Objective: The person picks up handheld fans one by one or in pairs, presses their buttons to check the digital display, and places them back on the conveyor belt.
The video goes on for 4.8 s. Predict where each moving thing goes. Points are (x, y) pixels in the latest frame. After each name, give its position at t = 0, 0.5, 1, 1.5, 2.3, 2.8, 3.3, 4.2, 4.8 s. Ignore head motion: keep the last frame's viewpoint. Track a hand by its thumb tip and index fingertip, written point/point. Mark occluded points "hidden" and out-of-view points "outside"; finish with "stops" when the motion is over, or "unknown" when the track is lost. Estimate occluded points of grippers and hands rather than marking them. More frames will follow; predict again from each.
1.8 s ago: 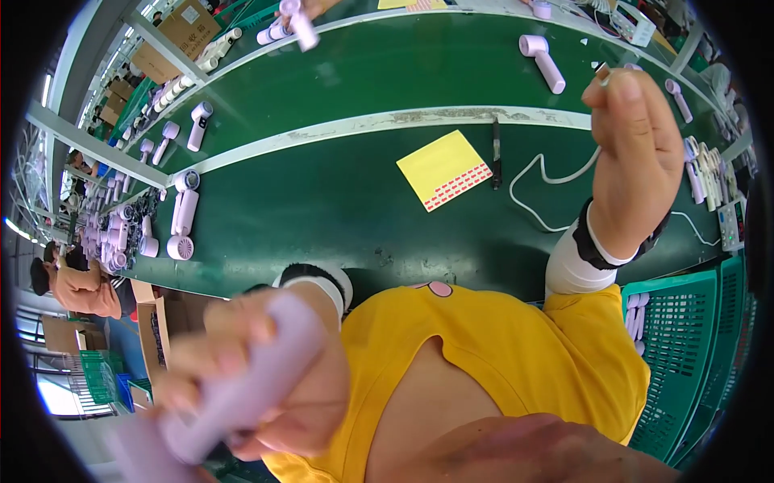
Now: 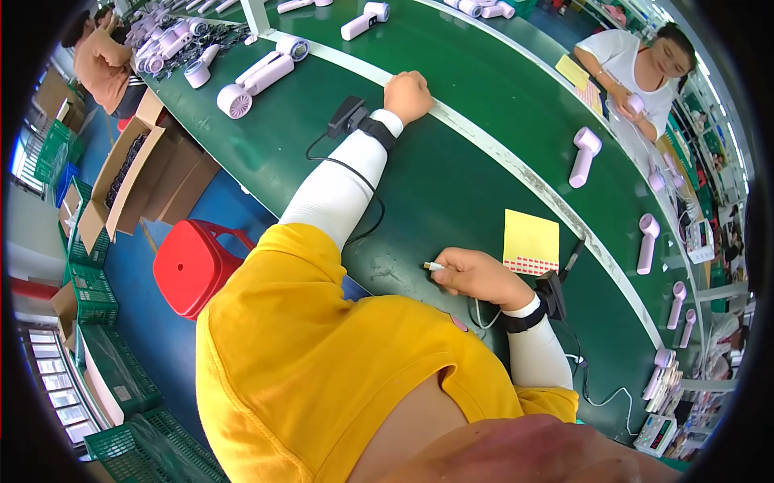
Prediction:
lilac handheld fan: (364, 21) (364, 21) (364, 21) (364, 21) (364, 21) (364, 21) (364, 21) (364, 21) (458, 73)
left hand: (420, 89)/(422, 89) (386, 60)/(375, 59) (279, 81)/(265, 63) (282, 75)/(271, 60) (299, 73)/(280, 62) (304, 70)/(282, 59) (302, 72)/(285, 58) (445, 69)/(430, 59) (438, 75)/(429, 71)

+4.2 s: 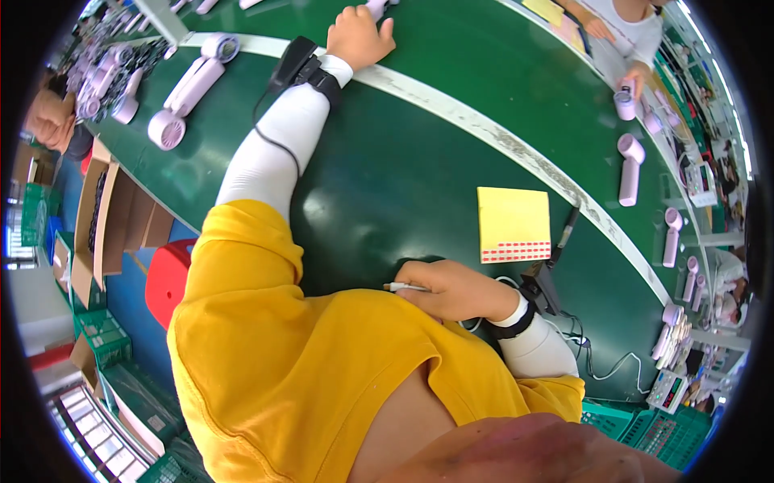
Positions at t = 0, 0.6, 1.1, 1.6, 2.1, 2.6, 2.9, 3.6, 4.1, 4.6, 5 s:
white charging cable: (472, 326) (472, 326) (468, 327) (466, 326) (467, 328) (467, 328) (469, 330) (474, 334) (502, 274) (472, 331) (473, 332)
lilac handheld fan: (376, 8) (379, 28) (386, 29) (456, 184) (460, 198) (463, 197) (458, 196) (449, 193) stops
lilac handheld fan: hidden outside outside outside outside outside outside outside outside (382, 44) (426, 176)
left hand: (383, 24)/(363, 17) (375, 33)/(367, 29) (382, 54)/(388, 45) (447, 208)/(466, 151) (445, 226)/(461, 157) (444, 227)/(464, 159) unknown
right hand: (403, 294)/(406, 295) (402, 290)/(401, 292) (396, 289)/(399, 290) (398, 291)/(402, 288) (397, 293)/(402, 290) (398, 296)/(402, 293) (398, 302)/(401, 300) (403, 314)/(405, 313) (407, 288)/(408, 288) (409, 299)/(410, 297) (405, 299)/(405, 292)

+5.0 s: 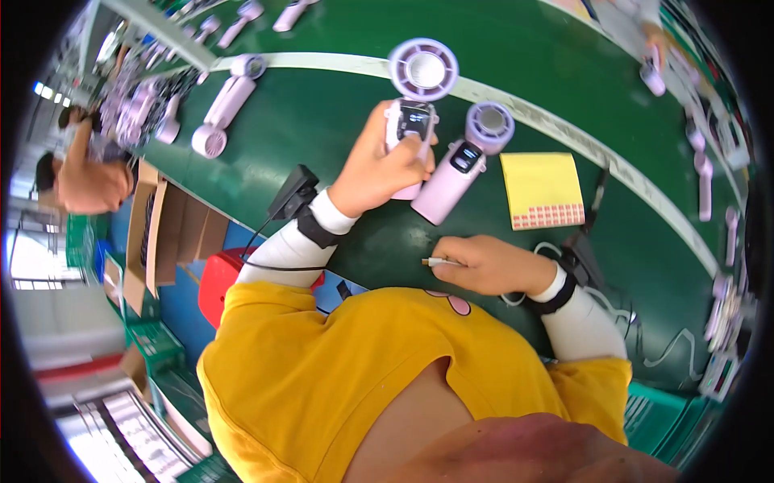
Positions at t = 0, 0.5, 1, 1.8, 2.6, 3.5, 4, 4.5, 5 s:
white charging cable: (512, 302) (513, 302) (513, 301) (541, 304) (665, 293) (671, 373) (627, 338) (643, 298) (649, 302)
lilac handheld fan: (414, 118) (456, 136) (454, 136) (432, 146) hidden (685, 313) (656, 335) (619, 230) (252, 415)
left hand: (421, 151)/(423, 116) (428, 164)/(434, 129) (428, 163)/(433, 130) (421, 153)/(437, 112) (602, 253)/(646, 194) (595, 267)/(621, 230) (573, 242)/(603, 187) (633, 178)/(659, 225) outside
right hand: (441, 270)/(442, 265) (439, 276)/(439, 271) (439, 276)/(439, 272) (523, 257)/(498, 243) (747, 205)/(719, 154) unknown

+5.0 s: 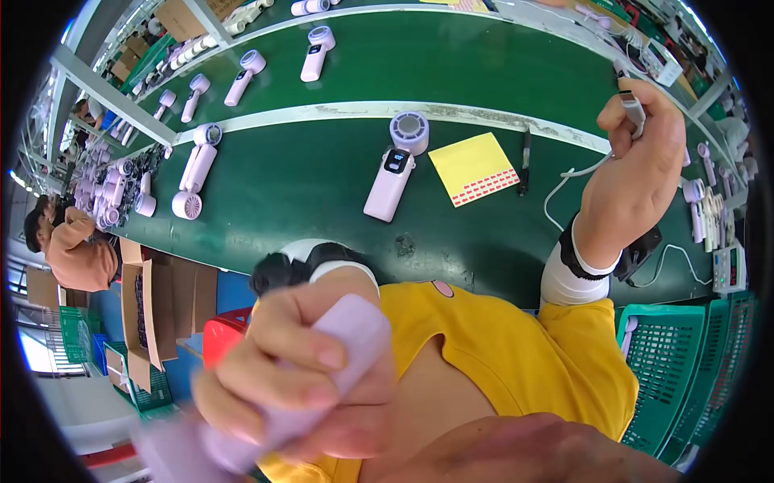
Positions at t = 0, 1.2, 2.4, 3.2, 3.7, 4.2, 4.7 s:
white charging cable: (559, 185) (560, 221) (573, 195) (629, 187) (662, 199) (634, 189) (572, 164)
lilac handheld fan: (395, 164) (395, 164) (395, 164) hidden hidden (396, 159) (514, 125)
lilac handheld fan: (260, 405) (524, 111) (294, 62) (547, 20) (478, 52) (520, 44) (520, 44)
left hand: (319, 474)/(224, 450) (467, 150)/(523, 110) (312, 135)/(334, 44) (440, 126)/(434, 88) (488, 67)/(469, 52) (394, 178)/(379, 172) (500, 182)/(464, 148)
right hand: (674, 123)/(622, 80) (551, 177)/(547, 191) (601, 101)/(588, 113) (747, 210)/(731, 187) unknown

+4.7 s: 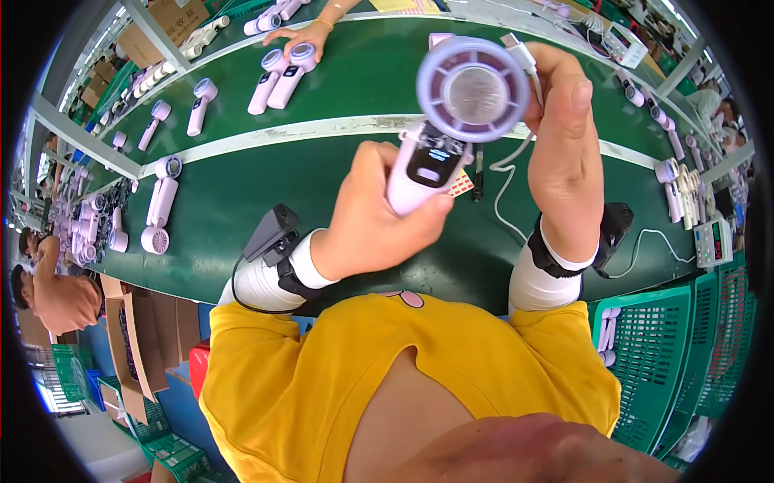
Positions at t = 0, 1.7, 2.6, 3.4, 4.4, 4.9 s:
white charging cable: (505, 175) (513, 192) (501, 236) (451, 131) (572, 188) (586, 182)
lilac handheld fan: (443, 139) (156, 279) (428, 148) (397, 120) (421, 47) (429, 52)
left hand: (440, 198)/(401, 166) (266, 481)/(198, 412) (405, 197)/(435, 127) (424, 175)/(418, 84) (370, 76)/(361, 70) (425, 72)/(412, 64)
right hand: (572, 77)/(511, 57) (621, 104)/(606, 70) (482, 177)/(487, 183) (458, 144)/(466, 162) (720, 203)/(704, 172) (738, 253)/(722, 231)

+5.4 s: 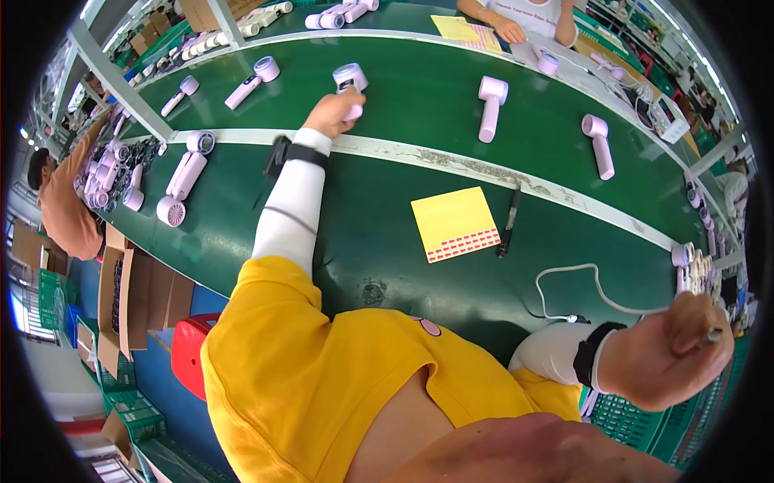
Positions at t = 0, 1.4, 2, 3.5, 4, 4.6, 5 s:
white charging cable: (590, 268) (511, 290) (536, 323) (530, 282) (509, 311) (520, 321) (514, 206)
lilac handheld fan: (351, 92) (507, 287) (556, 308) (222, 447) (322, 362) outside (481, 469)
left hand: (357, 102)/(355, 103) (485, 279)/(500, 232) (487, 289)/(490, 235) outside/(166, 448) (318, 168)/(402, 144) (442, 245)/(507, 186) (472, 241)/(493, 144)
right hand: (716, 357)/(708, 327) (651, 182)/(586, 137) (684, 273)/(661, 202) (613, 202)/(611, 180) (555, 229)/(543, 213) (532, 267)/(526, 272) (523, 206)/(510, 231)

